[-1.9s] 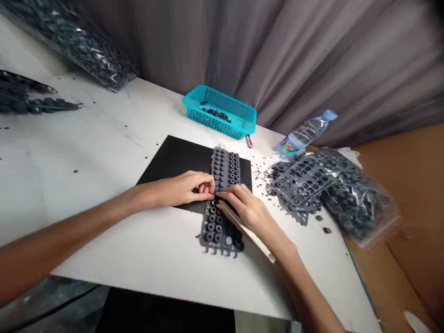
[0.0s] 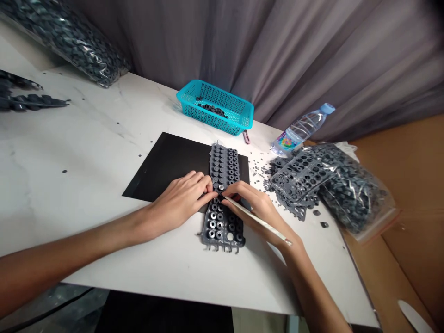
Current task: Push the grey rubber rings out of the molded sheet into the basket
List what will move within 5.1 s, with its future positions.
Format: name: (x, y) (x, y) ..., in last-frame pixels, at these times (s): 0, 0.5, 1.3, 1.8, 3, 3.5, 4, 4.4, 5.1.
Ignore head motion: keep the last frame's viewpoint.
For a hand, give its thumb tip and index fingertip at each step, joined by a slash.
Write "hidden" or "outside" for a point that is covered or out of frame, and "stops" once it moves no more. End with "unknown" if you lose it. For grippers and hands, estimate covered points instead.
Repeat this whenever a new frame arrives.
long thin white stick tool: (257, 219) (262, 218) (258, 222) (252, 232) (263, 213) (258, 217) (254, 219) stops
left hand: (215, 194)/(207, 195) (222, 194)/(216, 186) (219, 194)/(218, 190) (219, 195)/(216, 190) (220, 188)/(214, 180) (214, 186)/(217, 181) (210, 184)/(211, 181) stops
right hand: (226, 201)/(224, 198) (230, 201)/(227, 197) (227, 201)/(226, 200) (225, 199)/(220, 193) (234, 191)/(234, 190) (230, 195)/(231, 194) (225, 199)/(226, 197) stops

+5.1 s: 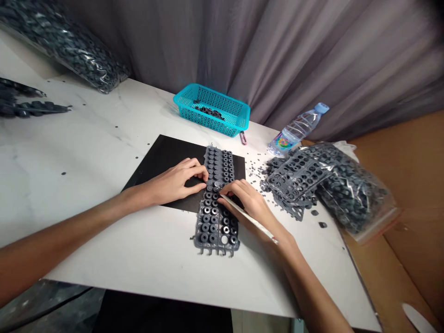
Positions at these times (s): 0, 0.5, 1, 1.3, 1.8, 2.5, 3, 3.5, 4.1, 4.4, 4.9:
left hand: (205, 185)/(206, 183) (199, 187)/(205, 195) (203, 192)/(207, 192) (215, 201)/(211, 191) (216, 204)/(210, 188) (216, 206)/(210, 190) (213, 199)/(213, 189) stops

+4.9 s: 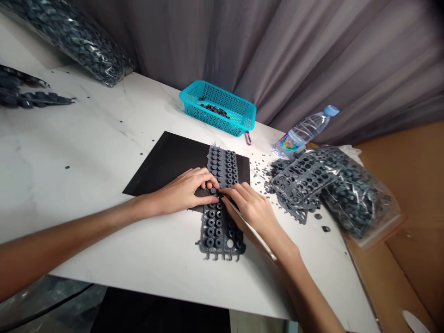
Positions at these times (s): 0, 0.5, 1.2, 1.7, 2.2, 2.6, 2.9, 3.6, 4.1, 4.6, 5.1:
long thin white stick tool: (250, 228) (244, 226) (258, 220) (255, 221) (250, 228) (241, 224) (262, 215) (252, 219) (247, 223) (260, 214) (252, 220)
left hand: (220, 200)/(216, 190) (220, 196)/(215, 189) (220, 197)/(216, 190) (217, 190)/(218, 190) (216, 190)/(219, 189) (216, 189)/(212, 191) (214, 189)/(215, 188) (216, 193)/(218, 187) stops
right hand: (223, 197)/(222, 193) (233, 186)/(231, 179) (228, 202)/(226, 198) (226, 201)/(223, 196) (223, 199)/(221, 194) (225, 189)/(223, 183) (231, 195)/(229, 190) (222, 201)/(221, 195) (221, 198)/(219, 189) (245, 181)/(243, 171) (222, 201)/(223, 198)

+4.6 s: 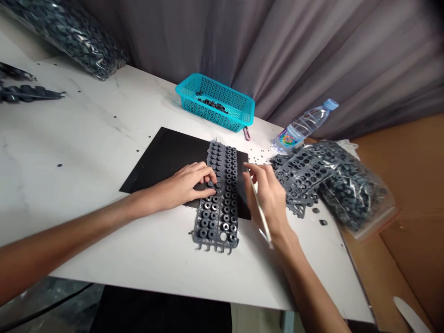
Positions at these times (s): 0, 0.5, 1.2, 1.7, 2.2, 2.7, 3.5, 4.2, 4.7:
long thin white stick tool: (260, 209) (252, 215) (248, 216) (249, 217) (246, 224) (274, 194) (249, 217) (245, 219) (237, 227)
right hand: (245, 177)/(243, 166) (222, 197)/(223, 194) (221, 193)/(224, 192) (221, 194)/(224, 193) (221, 192)/(219, 186) (266, 176)/(265, 177) (219, 194)/(219, 191) (215, 195)/(217, 191) (215, 192)/(215, 186)

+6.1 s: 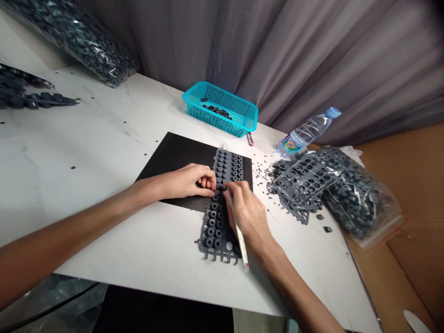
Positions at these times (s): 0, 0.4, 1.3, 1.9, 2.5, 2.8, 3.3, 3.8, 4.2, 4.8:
long thin white stick tool: (238, 230) (254, 222) (245, 230) (247, 227) (238, 235) (235, 230) (281, 202) (261, 220) (259, 221) (252, 226)
right hand: (228, 191)/(225, 184) (226, 198)/(226, 197) (222, 199)/(219, 194) (221, 199)/(223, 200) (220, 196)/(220, 192) (227, 192)/(226, 184) (273, 182)/(276, 166) (232, 199)/(232, 197) (230, 201)/(230, 199) (227, 198)/(225, 194)

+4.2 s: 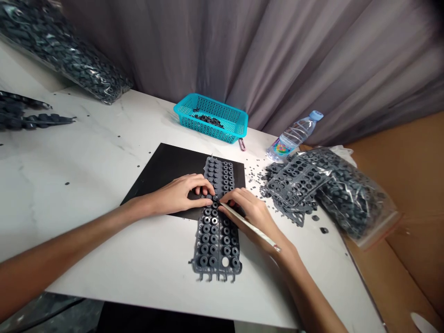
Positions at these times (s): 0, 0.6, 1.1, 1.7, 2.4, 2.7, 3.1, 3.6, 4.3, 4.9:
long thin white stick tool: (250, 226) (244, 232) (245, 235) (249, 229) (249, 229) (249, 238) (270, 213) (258, 222) (248, 231) (267, 216)
right hand: (221, 207)/(222, 206) (219, 204)/(217, 201) (230, 193)/(229, 185) (220, 209)/(220, 205) (219, 208)/(219, 203) (220, 204)/(218, 199) (255, 184)/(253, 178) (229, 202)/(228, 199) (220, 207)/(217, 202) (250, 186)/(249, 177)

